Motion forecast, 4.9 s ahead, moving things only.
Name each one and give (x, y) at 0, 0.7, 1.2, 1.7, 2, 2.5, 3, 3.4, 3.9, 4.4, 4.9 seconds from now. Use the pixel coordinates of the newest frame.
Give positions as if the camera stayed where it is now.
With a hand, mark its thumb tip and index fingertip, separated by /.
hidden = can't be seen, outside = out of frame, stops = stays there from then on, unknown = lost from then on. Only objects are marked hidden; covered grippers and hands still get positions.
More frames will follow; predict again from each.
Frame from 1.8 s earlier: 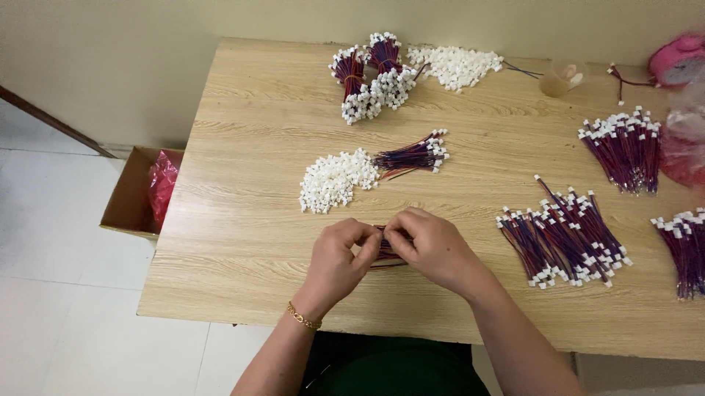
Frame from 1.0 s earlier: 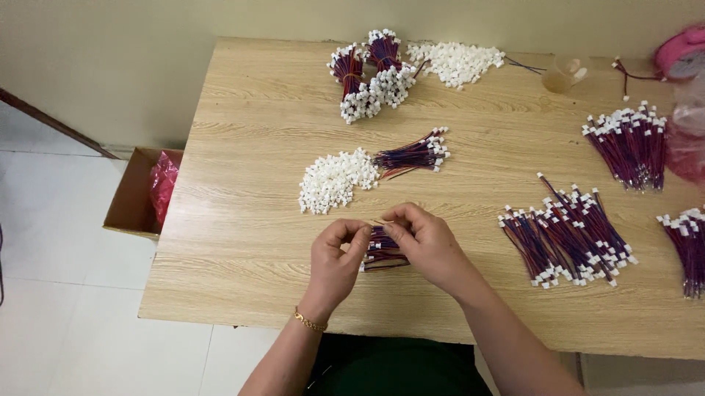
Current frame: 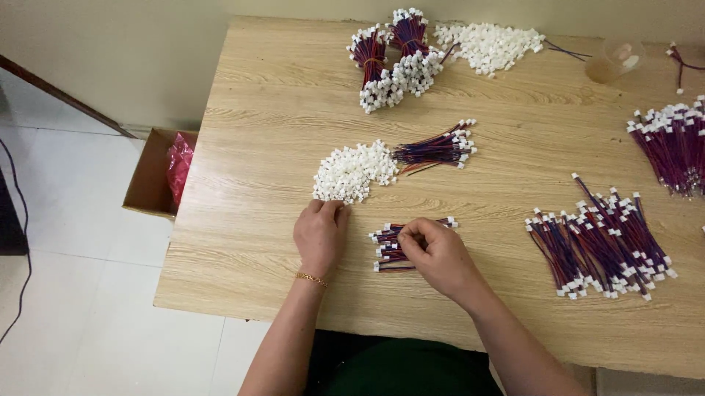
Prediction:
red and blue wire lead: (405, 236) (399, 243) (396, 248) (396, 247) (397, 246) (395, 245) (392, 245) (394, 243) (397, 237) (418, 224) (420, 221)
small white connector housing: hidden (378, 236) (382, 240) (385, 241) (387, 240) (390, 240) (382, 231) (385, 230) (390, 228) (389, 225) (390, 222)
left hand: (346, 209)/(340, 207) (371, 233)/(382, 226) (376, 237)/(386, 238) (376, 237)/(387, 238) (381, 239)/(389, 240) (387, 239)/(391, 245) (378, 231)/(381, 227) (379, 233)/(381, 225) (386, 234)/(388, 227) (382, 227)/(384, 222) (383, 227)/(384, 220)
right hand: (404, 239)/(402, 240) (399, 250)/(402, 250) (399, 252)/(404, 252) (398, 252)/(404, 254) (399, 250)/(405, 250) (397, 252)/(400, 256) (395, 254)/(397, 251) (399, 247)/(404, 250) (398, 244)/(403, 247) (443, 190)/(447, 185) (456, 169)/(462, 167)

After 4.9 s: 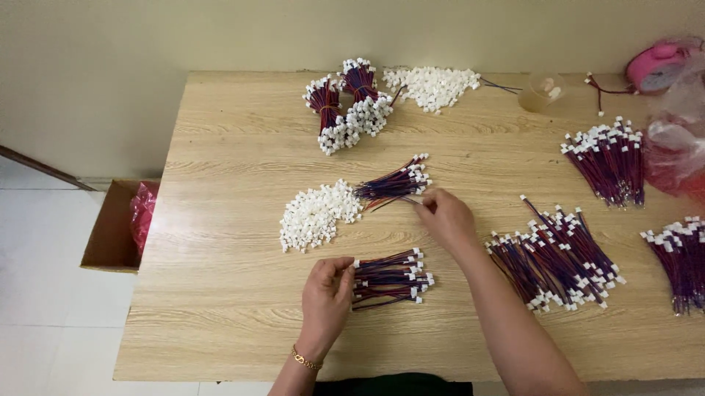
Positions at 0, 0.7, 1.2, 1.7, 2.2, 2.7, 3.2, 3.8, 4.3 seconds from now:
red and blue wire lead: (397, 199) (400, 268) (425, 320) (442, 289) (421, 288) (418, 280) (402, 277) (405, 246) (405, 249)
left hand: (351, 269)/(352, 261) (387, 297)/(380, 271) (420, 322)/(424, 316) (400, 308)/(404, 308) (413, 296)/(419, 287) (410, 283)/(414, 281) (397, 281)/(399, 279) (364, 235)/(358, 225) (364, 233)/(363, 231)
right hand: (415, 204)/(421, 200) (422, 270)/(424, 263) (440, 333)/(436, 320) (485, 307)/(496, 280) (430, 296)/(428, 294) (428, 283)/(424, 282) (407, 281)/(404, 277) (403, 248)/(401, 248) (402, 252)/(400, 252)

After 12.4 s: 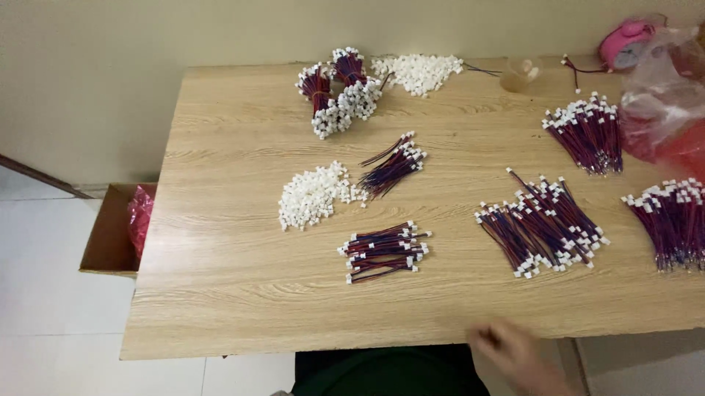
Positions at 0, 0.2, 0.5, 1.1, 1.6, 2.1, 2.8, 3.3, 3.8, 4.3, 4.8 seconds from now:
red and blue wire lead: hidden hidden (397, 172) (397, 170) (389, 235) (386, 241) (381, 257) (376, 260) (376, 259) (373, 250) (410, 222)
right hand: (475, 341)/(468, 334) (456, 233)/(459, 228) (414, 163)/(418, 151) (424, 166)/(426, 159) (399, 239)/(406, 229) (391, 243)/(394, 238) (388, 246)/(386, 233) (384, 260)/(384, 261) (384, 259)/(383, 262) (376, 248)/(374, 250) (407, 225)/(405, 226)

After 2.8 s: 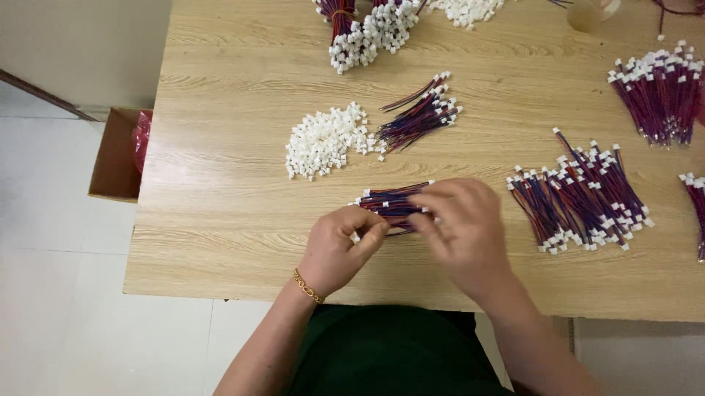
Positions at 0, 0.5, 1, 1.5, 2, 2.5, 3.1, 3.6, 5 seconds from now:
red and blue wire lead: (401, 223) (394, 225) (394, 224) (393, 215) (439, 186) (437, 168) (421, 158) (416, 164) (419, 158)
left hand: (384, 227)/(386, 228) (380, 222)/(385, 224) (385, 224)/(387, 224) (389, 218)/(390, 218) (384, 163)/(383, 158) (382, 160)/(379, 159) (396, 144)/(404, 145) (398, 146)/(405, 143) (398, 139)/(403, 135)
right hand: (412, 215)/(412, 199) (404, 227)/(403, 227) (404, 225)/(401, 228) (396, 213)/(393, 215) (434, 190)/(432, 190) (434, 169)/(432, 170) (428, 157)/(427, 160) (428, 154)/(430, 160) (420, 160)/(418, 156)

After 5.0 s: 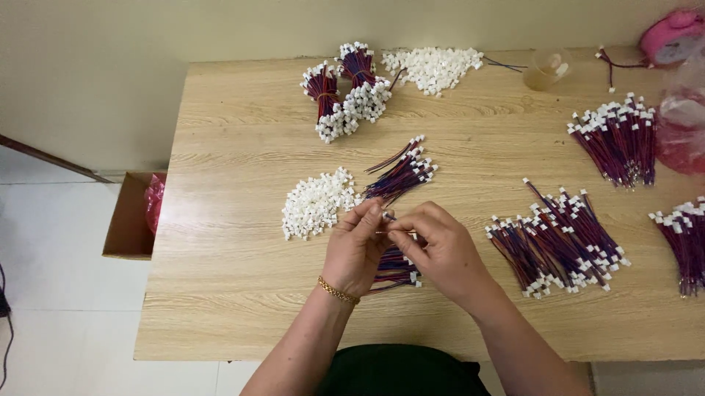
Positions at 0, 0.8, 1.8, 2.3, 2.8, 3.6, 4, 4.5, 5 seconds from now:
red and blue wire lead: (393, 224) (393, 224) (383, 227) (387, 240) hidden hidden hidden hidden hidden
red and blue wire lead: hidden hidden hidden hidden (409, 185) (413, 207) (407, 212) (403, 221) (395, 224)
small white connector housing: (383, 215) (383, 218) (377, 222) (358, 245) hidden hidden hidden hidden hidden
left hand: (376, 207)/(380, 202) (377, 214)/(379, 208) (373, 222)/(373, 217) (352, 251)/(354, 244) (373, 227)/(377, 216) (403, 218)/(406, 216) (370, 225)/(375, 226) (375, 225)/(380, 222) (381, 222)/(386, 222)
right hand: (391, 231)/(389, 227) (398, 222)/(402, 227) (385, 229)/(386, 228) (428, 163)/(437, 160) (435, 184)/(432, 168) (430, 206)/(427, 196) (429, 212)/(429, 190) (411, 225)/(409, 227) (405, 229)/(404, 231)

